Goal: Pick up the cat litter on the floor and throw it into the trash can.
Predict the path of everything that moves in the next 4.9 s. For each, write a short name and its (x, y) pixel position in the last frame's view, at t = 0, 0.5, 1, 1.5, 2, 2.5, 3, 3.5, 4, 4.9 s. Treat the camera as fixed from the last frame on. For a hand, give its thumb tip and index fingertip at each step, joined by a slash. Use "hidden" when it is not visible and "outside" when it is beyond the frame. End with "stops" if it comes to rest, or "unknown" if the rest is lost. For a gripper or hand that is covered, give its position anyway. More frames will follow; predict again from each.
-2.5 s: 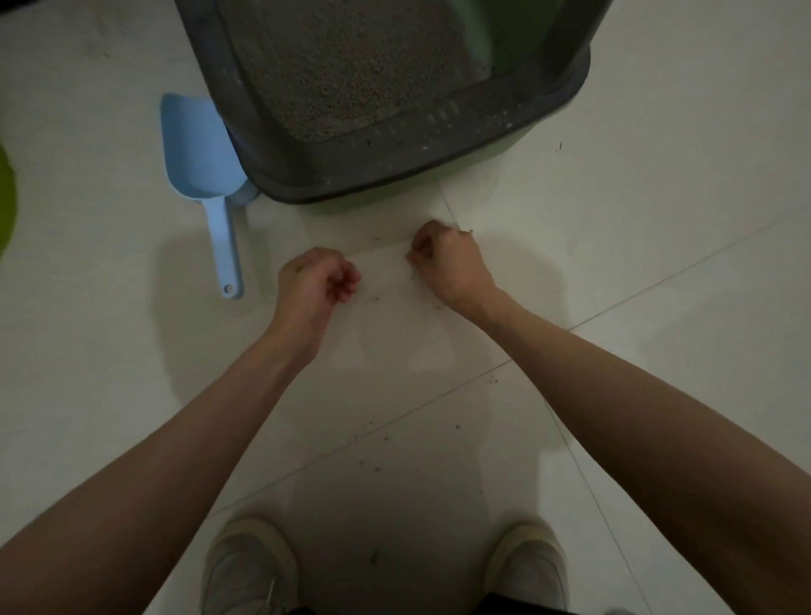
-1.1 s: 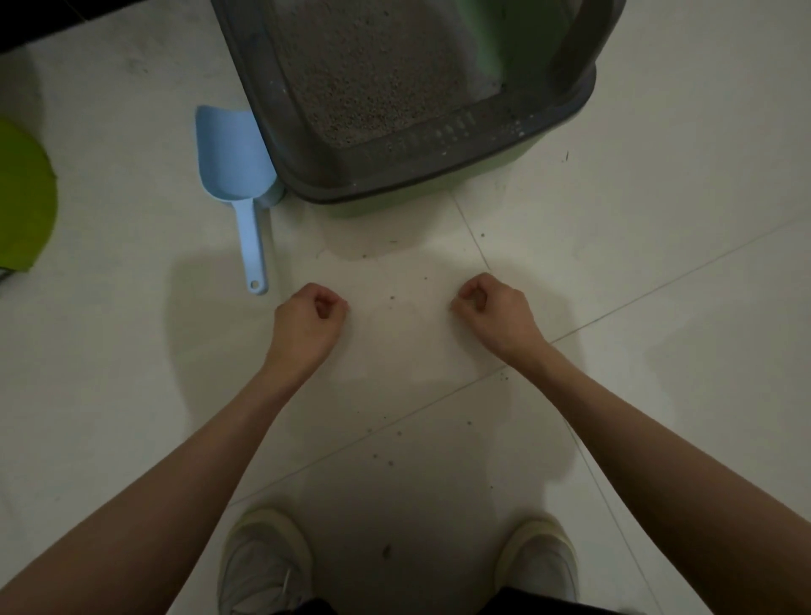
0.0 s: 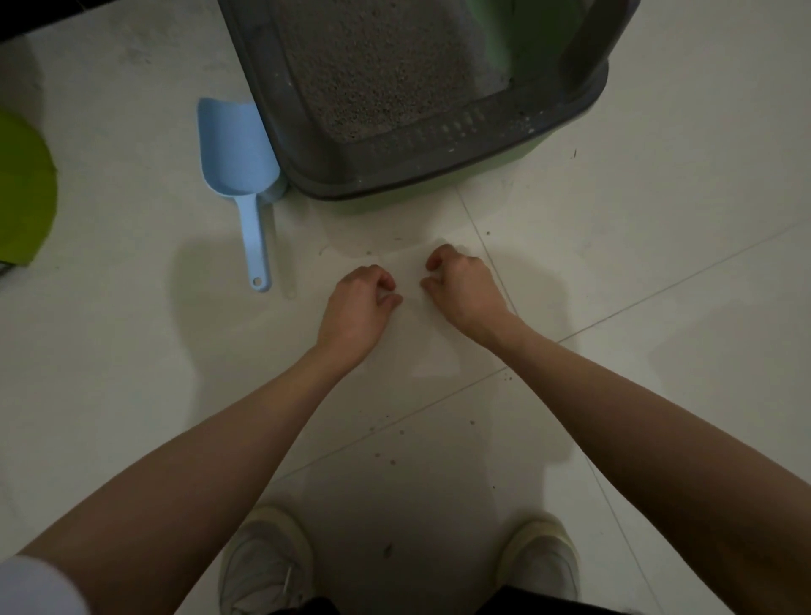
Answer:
left hand: (398, 291)/(390, 283) (401, 291)/(398, 281) (410, 285)/(407, 273) (379, 281)/(383, 280) (331, 309)/(322, 303) (353, 302)/(349, 299) (356, 410)/(377, 420) (380, 449)/(374, 442) (365, 441)/(368, 451) (397, 455)/(394, 456)
right hand: (426, 273)/(432, 258) (445, 253)/(440, 262) (512, 226)/(502, 229) (488, 225)/(484, 233) (482, 309)/(472, 313) (486, 397)/(493, 398) (466, 414)/(474, 415) (426, 443)/(425, 444) (395, 427)/(400, 410) (532, 372)/(527, 382)

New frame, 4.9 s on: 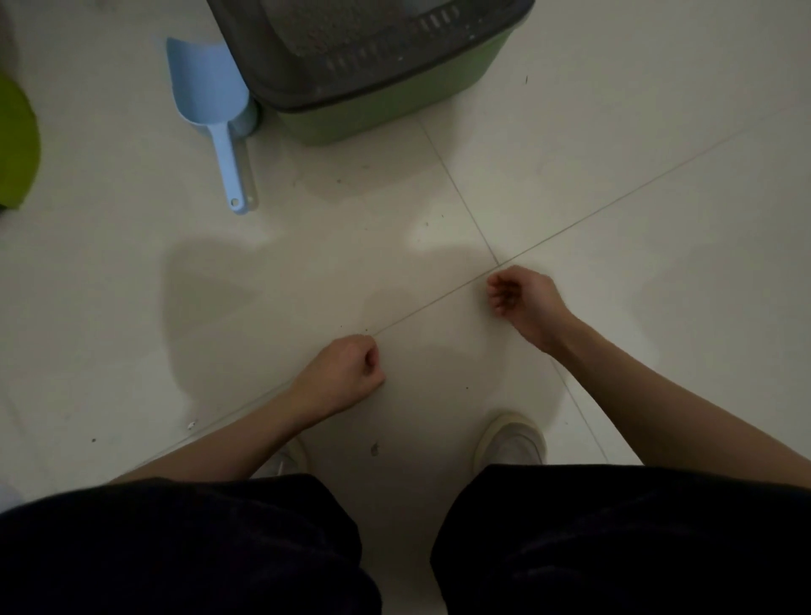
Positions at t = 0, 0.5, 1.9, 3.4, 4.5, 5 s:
cat litter granules: hidden hidden hidden (374, 184) (23, 106) outside
left hand: (377, 362)/(375, 364) (352, 319)/(356, 328) (318, 212)/(316, 223) (238, 65)/(269, 87) unknown
right hand: (495, 279)/(489, 285) (475, 285)/(477, 287) (439, 218)/(432, 229) (372, 142)/(337, 152) outside outside

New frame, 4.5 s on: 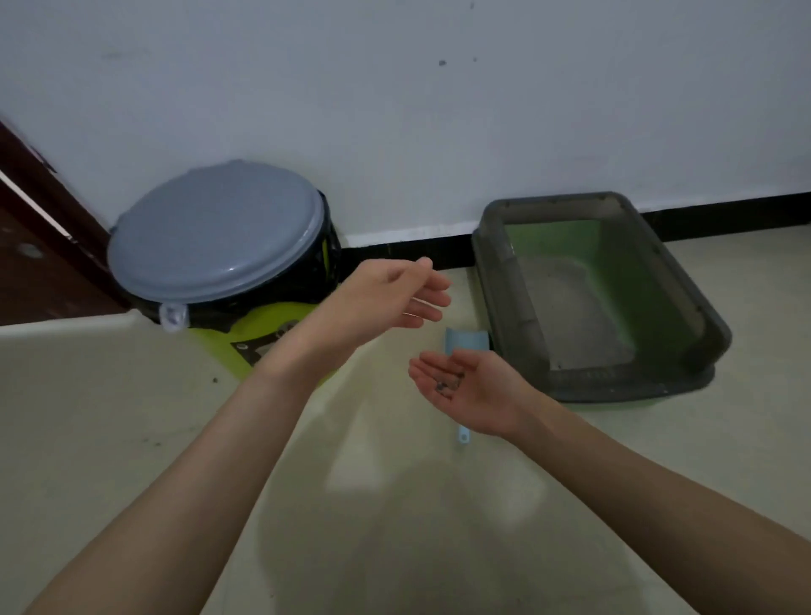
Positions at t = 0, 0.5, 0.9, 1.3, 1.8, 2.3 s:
cat litter granules: (444, 385) (382, 349) (348, 317) (295, 251) hidden hidden
gray trash can lid: (215, 231) (197, 226) (185, 221) (146, 122) (144, 134) (178, 218)
left hand: (429, 261)/(450, 287) (216, 302)/(211, 277) (214, 296)/(207, 266) (136, 149)/(134, 139) (144, 165)/(138, 148) (217, 297)/(205, 272)
right hand: (447, 356)/(419, 362) (379, 329)/(353, 329) (343, 292)/(316, 298) (296, 211)/(269, 238) (312, 193)/(290, 220) (273, 270)/(273, 239)

